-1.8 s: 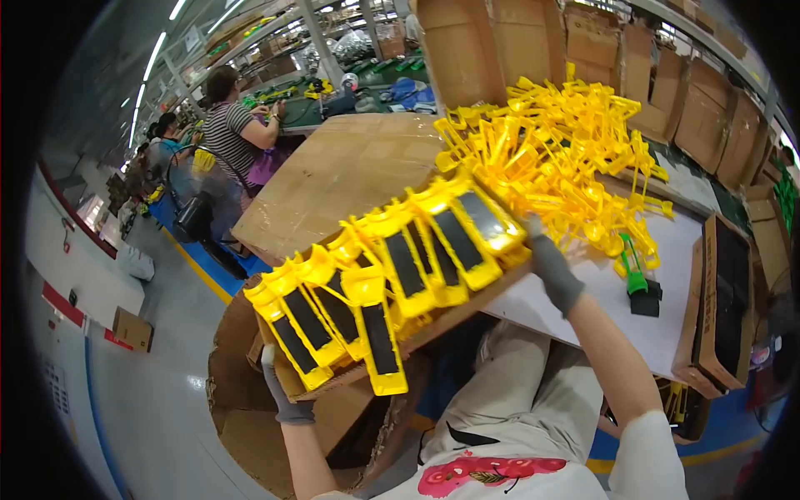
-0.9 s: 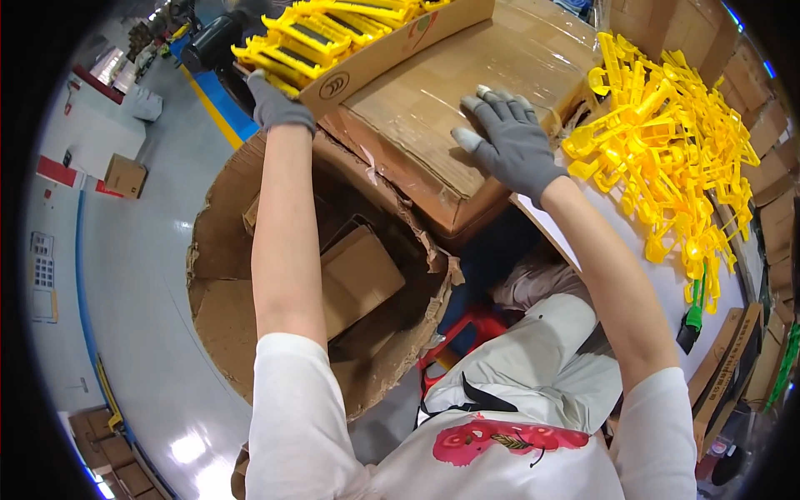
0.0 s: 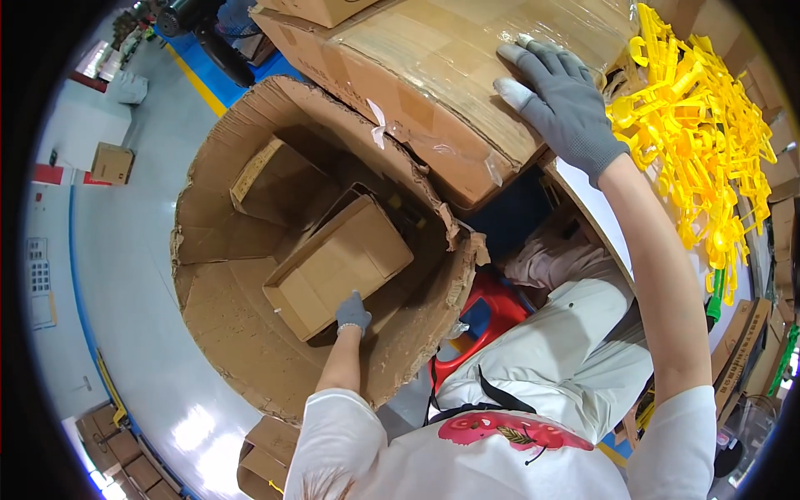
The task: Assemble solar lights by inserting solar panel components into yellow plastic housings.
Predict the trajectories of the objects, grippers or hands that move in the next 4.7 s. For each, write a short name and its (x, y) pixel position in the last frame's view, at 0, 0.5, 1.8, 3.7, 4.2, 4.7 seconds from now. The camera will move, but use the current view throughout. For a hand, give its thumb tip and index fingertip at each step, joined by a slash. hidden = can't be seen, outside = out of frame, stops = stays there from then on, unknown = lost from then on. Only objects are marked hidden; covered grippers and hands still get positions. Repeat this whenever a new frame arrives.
shallow cardboard tray: (338, 266) (235, 230) (624, 393) stops
green plastic housing: (715, 295) (715, 295) (715, 295) (715, 295) (678, 370) (679, 388)
black solar panel: hidden hidden hidden (707, 351) (690, 407) (683, 415)
left hand: (372, 308)/(357, 294) (289, 332)/(284, 310) (732, 207)/(735, 181) (739, 250)/(729, 232) (685, 371)/(680, 360) (684, 386)/(677, 376)
right hand: (504, 90)/(514, 48) (499, 85)/(501, 48) (685, 367)/(705, 357) (691, 361)/(697, 361) (686, 418)/(685, 414) (682, 424)/(679, 423)

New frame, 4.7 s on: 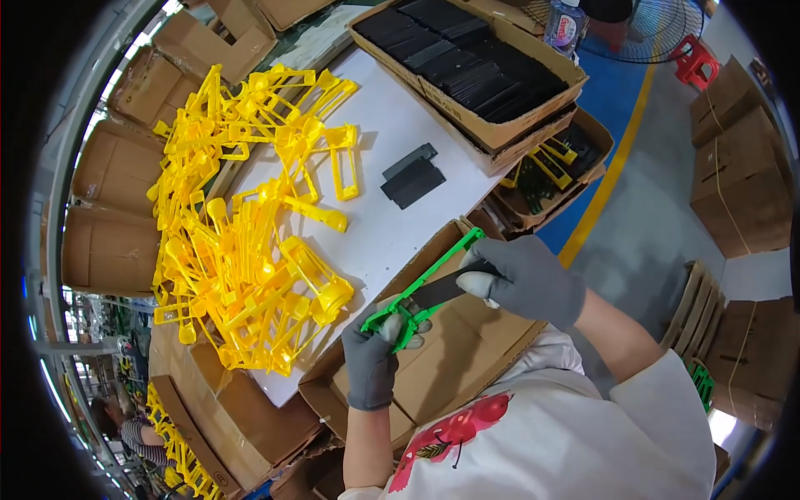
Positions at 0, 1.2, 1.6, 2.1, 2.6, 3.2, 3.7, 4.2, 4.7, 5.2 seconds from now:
green plastic housing: (419, 290) (482, 318) (640, 302) (675, 438) hidden hidden hidden hidden hidden hidden
black solar panel: (448, 287) (480, 318) (636, 304) hidden hidden hidden hidden hidden hidden hidden
left hand: (395, 316)/(403, 298) (454, 324)/(450, 311) (512, 281)/(496, 253) (523, 256)/(519, 237) (397, 308)/(392, 285) (349, 354)/(346, 338) (341, 266)/(338, 253) (365, 130)/(365, 104) (425, 26)/(424, 10) (408, 18)/(401, 5)
right hand: (466, 281)/(472, 273) (509, 308)/(519, 294) (635, 319)/(627, 318) (676, 434)/(662, 420) (623, 300)/(618, 292) (423, 193)/(415, 185) (411, 161)/(397, 137) (484, 41)/(444, 20) stops

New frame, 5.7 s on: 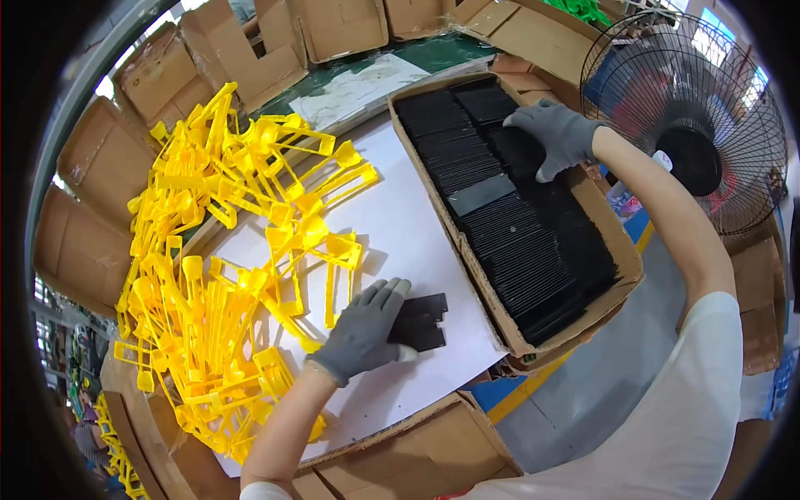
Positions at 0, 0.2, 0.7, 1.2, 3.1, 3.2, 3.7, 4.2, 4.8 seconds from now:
small stack of black solar panels: (418, 322) (418, 323) (426, 331) (420, 362) (389, 363) stops
thick stack of black solar panels: (519, 150) (520, 153) (524, 116) (379, 306) (376, 299) stops
yellow plastic housing: (288, 319) (288, 319) (288, 319) (288, 319) (238, 354) (223, 404) (352, 480) (365, 483) (409, 487)
black solar panel: hidden hidden hidden hidden (400, 437) (399, 453) (356, 497) (372, 493) (409, 491)
left hand: (411, 349)/(407, 285) (409, 347)/(407, 293) (415, 348)/(412, 328) (398, 377)/(402, 357) (244, 368)/(241, 354) (225, 409)/(217, 398) (346, 476)/(353, 456) (368, 478)/(372, 462) (393, 479)/(395, 469)
right hand: (544, 173)/(511, 123) (543, 178)/(511, 126) (545, 154)/(521, 77) (417, 319)/(388, 271) (421, 386)/(420, 364) (423, 399)/(424, 383) (405, 464)/(401, 452) (407, 468)/(413, 447) (447, 471)/(461, 456)

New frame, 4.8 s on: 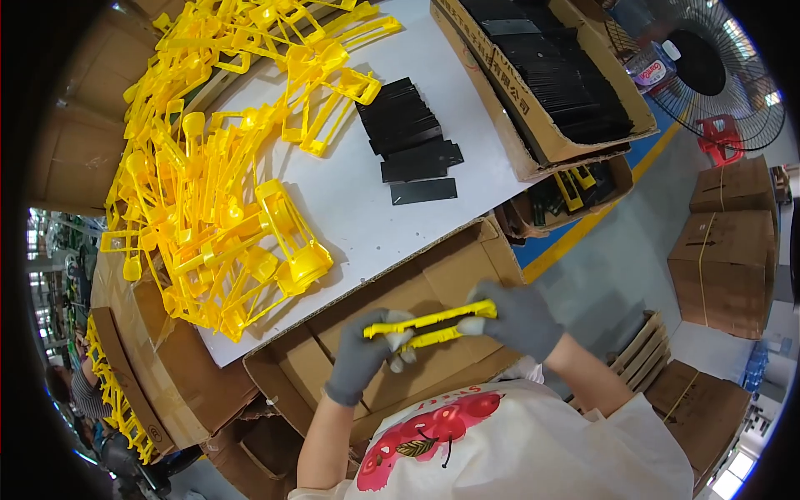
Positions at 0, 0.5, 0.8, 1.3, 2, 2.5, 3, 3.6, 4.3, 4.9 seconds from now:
yellow plastic housing: (431, 325) (460, 300) (458, 317) stops
black solar panel: (434, 325) (468, 303) (458, 330) (438, 335) stops
yellow plastic housing: (291, 232) (291, 232) (291, 232) (289, 228) (283, 264) (381, 298) (392, 304) (400, 309) (400, 312) (400, 318)
black solar panel: hidden hidden hidden (424, 174) (388, 148) (398, 300) (406, 306) (418, 324) (417, 314) (417, 312)
left hand: (406, 329)/(407, 319) (441, 292)/(432, 276) (438, 295)/(425, 263) (310, 291)/(312, 242) (272, 308)/(267, 282) (358, 329)/(363, 306) (369, 328)/(375, 305) (378, 345)/(389, 303) (375, 341)/(380, 318) (387, 339)/(392, 320)
right hand: (466, 320)/(480, 302) (485, 242)/(496, 240) (447, 247)/(456, 239) (426, 188)/(422, 176) (402, 177)/(396, 152) (418, 290)/(426, 274) (425, 296)/(428, 288) (444, 302)/(441, 300) (441, 305)/(444, 290) (436, 308)/(453, 274)

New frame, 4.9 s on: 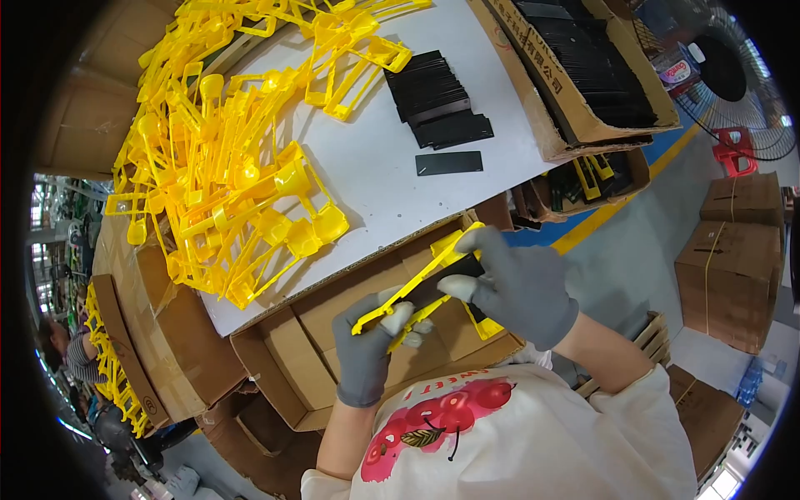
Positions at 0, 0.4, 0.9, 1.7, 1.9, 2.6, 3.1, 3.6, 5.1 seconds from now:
yellow plastic housing: (419, 287) (430, 331) (397, 300) (422, 306) stops
black solar panel: (438, 282) (432, 331) (403, 298) (428, 310) stops
yellow plastic housing: hidden hidden hidden hidden hidden (244, 191) (360, 269) (390, 278) (366, 326)
black solar panel: hidden hidden hidden hidden hidden (436, 172) (401, 260) (417, 281) (384, 323)
left hand: (404, 309)/(409, 291) (407, 339)/(408, 323) (361, 313)/(368, 302) (406, 299)/(378, 290) (359, 275)/(342, 261) (250, 214)/(227, 190) (343, 307)/(350, 285) (383, 306)/(387, 283) (317, 232)/(295, 221)
right hand: (457, 280)/(476, 245) (459, 324)/(473, 308) (442, 236)/(442, 201) (443, 184)/(424, 168) (442, 176)/(424, 164) (446, 173)/(439, 155) (439, 252)/(420, 229) (439, 272)/(436, 258) (440, 152)/(438, 135)

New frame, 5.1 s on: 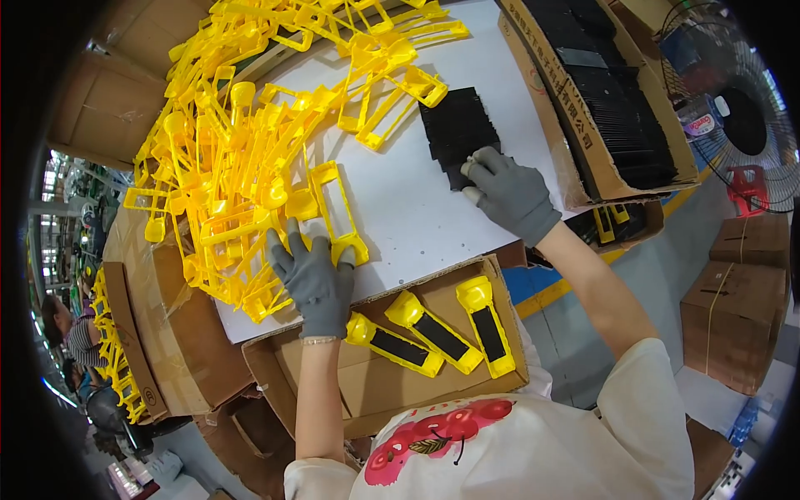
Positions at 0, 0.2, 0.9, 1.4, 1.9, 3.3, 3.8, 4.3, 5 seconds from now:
yellow plastic housing: (338, 212) (349, 225) (418, 324) (413, 329) (400, 377) (387, 384) stops
black solar panel: (475, 169) (483, 172) (440, 328) (433, 326) (403, 374) (369, 391) stops
yellow plastic housing: hidden hidden (297, 286) (297, 286) (297, 286) (329, 298) (407, 324) (422, 319) (392, 375)
black solar panel: hidden hidden hidden hidden hidden (464, 298) (434, 329) (437, 326) (398, 376)
left hand: (341, 255)/(320, 242) (321, 250)/(310, 239) (390, 344)/(396, 319) (399, 346)/(397, 324) (376, 385)/(377, 370) (286, 314)/(278, 294) (372, 342)/(377, 318) (395, 349)/(399, 324) (371, 391)/(369, 372)
right hand: (470, 191)/(470, 173) (485, 188)/(488, 173) (460, 320)/(461, 299) (447, 322)/(470, 287) (438, 369)/(442, 346) (496, 299)/(499, 274) (469, 326)/(460, 309) (453, 323)/(455, 307) (434, 365)/(436, 344)

